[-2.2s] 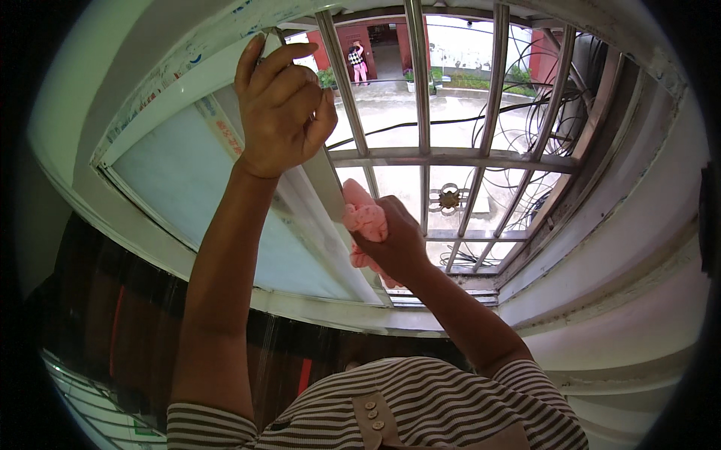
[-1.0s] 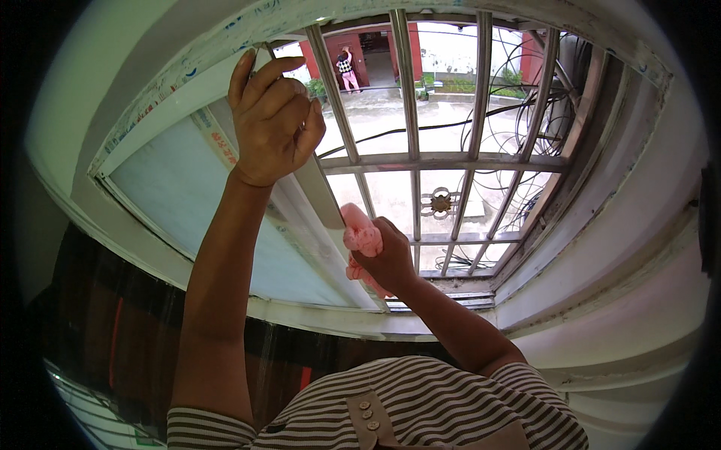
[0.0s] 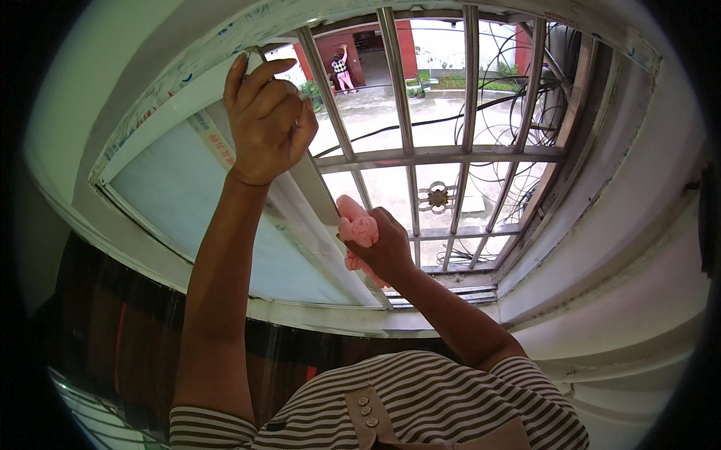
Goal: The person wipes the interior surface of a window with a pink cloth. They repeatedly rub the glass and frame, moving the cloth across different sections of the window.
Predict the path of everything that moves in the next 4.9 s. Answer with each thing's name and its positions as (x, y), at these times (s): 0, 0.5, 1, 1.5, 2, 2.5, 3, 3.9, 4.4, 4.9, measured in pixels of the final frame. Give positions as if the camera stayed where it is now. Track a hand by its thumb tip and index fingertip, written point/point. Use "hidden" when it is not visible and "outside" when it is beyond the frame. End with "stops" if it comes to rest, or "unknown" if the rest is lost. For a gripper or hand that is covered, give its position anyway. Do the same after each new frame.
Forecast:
pink cloth: (357, 231) (354, 228) (372, 245) (349, 227) (397, 254) (475, 190) (498, 66) (480, 74) (472, 128) (535, 56)
right hand: (347, 243)/(361, 226) (344, 236)/(358, 222) (363, 254)/(373, 238) (337, 240)/(352, 220) (385, 257)/(397, 247) (474, 189)/(478, 154) (504, 65)/(494, 36) (491, 77)/(474, 53) (483, 131)/(471, 111) (546, 63)/(534, 37)

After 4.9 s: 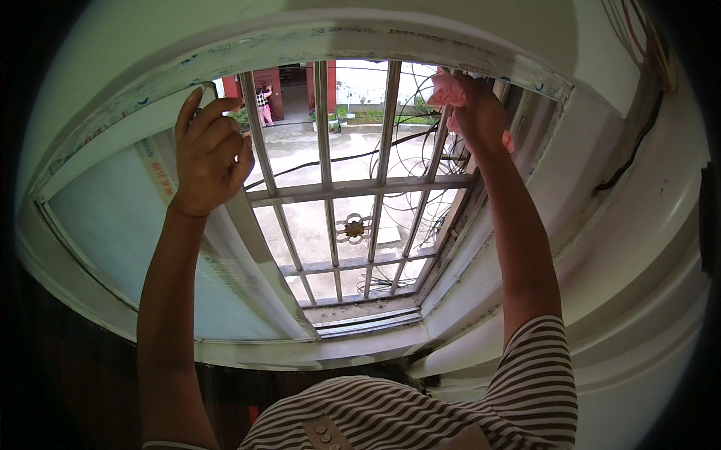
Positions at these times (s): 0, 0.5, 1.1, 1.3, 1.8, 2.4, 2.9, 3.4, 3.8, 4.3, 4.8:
pink cloth: (449, 96) (448, 99) (435, 150) (431, 166) (434, 139) (399, 116) (382, 156) (319, 93) (315, 115) (327, 149) (314, 110)
right hand: (459, 101)/(451, 79) (460, 106)/(452, 81) (446, 151)/(438, 133) (437, 166)/(435, 156) (433, 126)/(427, 105) (402, 119)/(393, 103) (391, 157)/(380, 142) (334, 97)/(324, 77) (334, 117)/(327, 106) (337, 149)/(332, 138) (331, 111)/(314, 89)

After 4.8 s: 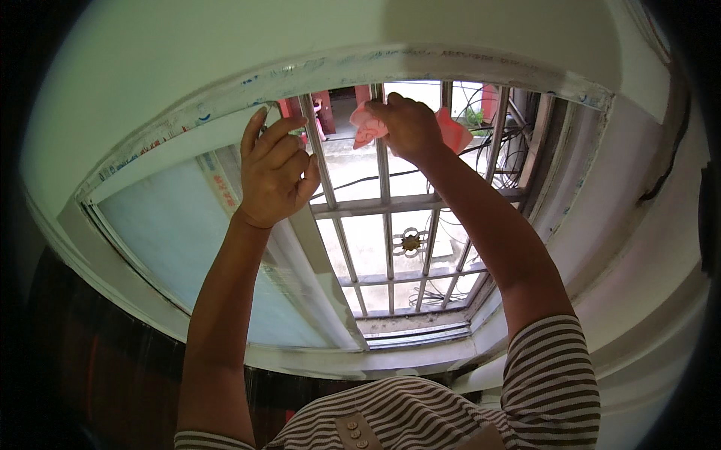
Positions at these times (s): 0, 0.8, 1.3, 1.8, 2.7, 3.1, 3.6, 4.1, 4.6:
pink cloth: (372, 126) (403, 215) (370, 204) (324, 242) (241, 159) (244, 163) (200, 180) (155, 208) (200, 213)
left hand: (307, 155)/(303, 165) (320, 156)/(314, 162) (321, 158)/(315, 158) (336, 265)/(288, 192) (245, 175)/(226, 146) (245, 173)/(227, 153) (197, 188)/(178, 171) (151, 200)/(138, 199) (199, 212)/(186, 204)
right hand: (388, 127)/(370, 106) (383, 200)/(374, 194) (345, 188)/(341, 167) (295, 228)/(308, 199) (276, 179)/(296, 157) (276, 180)/(295, 162) (288, 175)/(298, 164) (290, 171)/(302, 164) (283, 175)/(300, 160)

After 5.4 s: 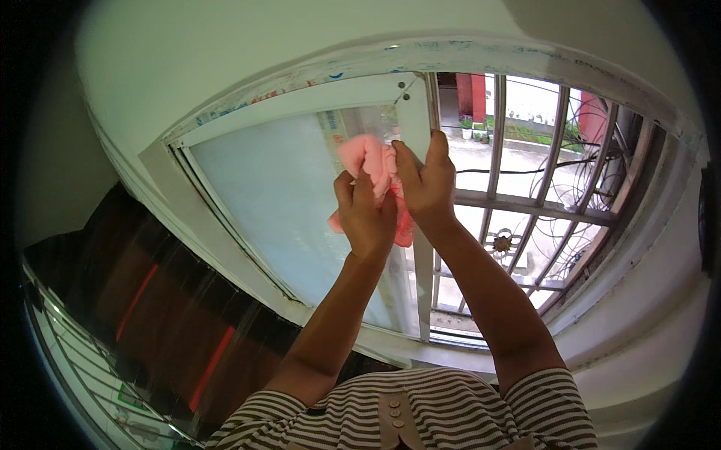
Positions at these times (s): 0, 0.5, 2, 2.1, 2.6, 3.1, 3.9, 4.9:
pink cloth: (374, 177) (369, 177) (270, 196) (263, 201) (357, 281) (354, 222) (236, 213) (399, 310)
left hand: (383, 188)/(367, 170) (391, 193)/(368, 171) (268, 195)/(258, 187) (262, 201)/(256, 197) (352, 272)/(347, 276) (354, 228)/(344, 218) (231, 204)/(232, 200) (395, 277)/(398, 280)
right hand: (400, 149)/(416, 139) (392, 148)/(414, 143) (408, 146)/(417, 140) (409, 146)/(418, 139) (411, 141)/(424, 136) (411, 141)/(421, 135) (413, 148)/(424, 136) (376, 147)/(401, 146)

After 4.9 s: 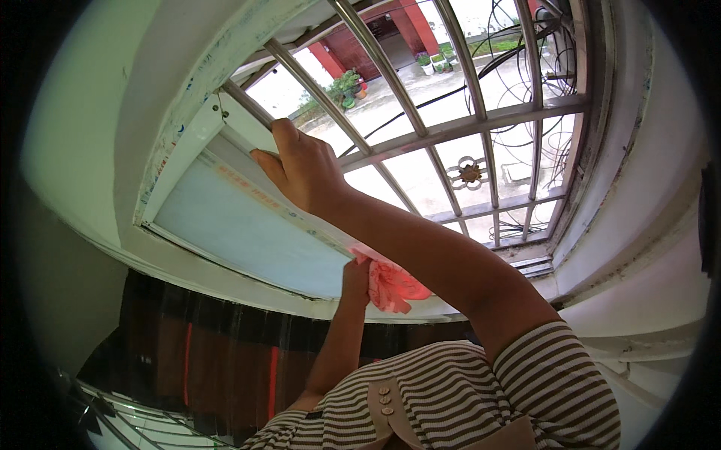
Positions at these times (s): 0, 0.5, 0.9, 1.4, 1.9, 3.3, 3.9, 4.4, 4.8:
pink cloth: (389, 280) (262, 188) (265, 181) (265, 209) (261, 175) (264, 164) (203, 196) (189, 229) (236, 201)
left hand: (371, 251)/(377, 251) (274, 184)/(258, 174) (278, 177)/(262, 169) (268, 206)/(256, 200) (268, 187)/(245, 172) (278, 172)/(260, 157) (207, 196)/(194, 193) (188, 219)/(188, 220) (241, 199)/(230, 195)
right hand: (256, 157)/(280, 142) (260, 156)/(286, 141) (264, 166)/(282, 138) (267, 148)/(292, 136) (271, 146)/(291, 125) (289, 139)/(297, 122) (287, 136)/(299, 122) (284, 134)/(301, 121) (282, 138)/(296, 126)

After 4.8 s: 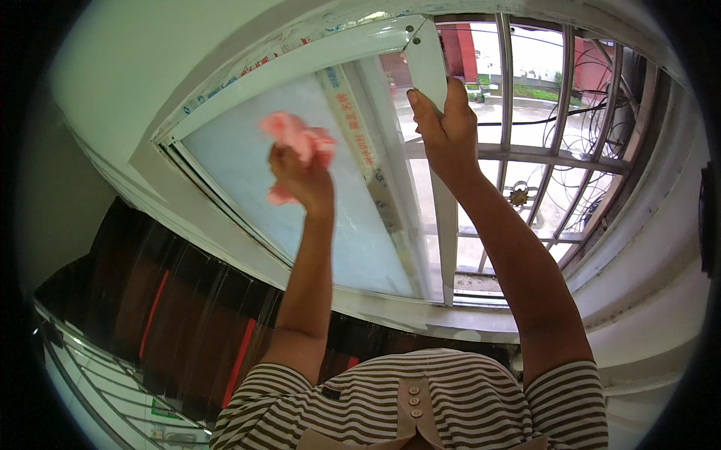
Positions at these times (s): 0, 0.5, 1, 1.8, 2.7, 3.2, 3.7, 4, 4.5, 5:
pink cloth: (300, 147) (384, 155) (284, 162) (305, 201) (402, 206) (289, 220) (361, 242) (377, 221) (399, 160) (408, 177)
left hand: (306, 147)/(295, 138) (397, 167)/(394, 141) (293, 163)/(279, 156) (311, 190)/(313, 194) (410, 208)/(395, 186) (289, 205)/(286, 206) (356, 232)/(349, 224) (390, 217)/(375, 208) (418, 170)/(408, 142) (413, 184)/(407, 157)

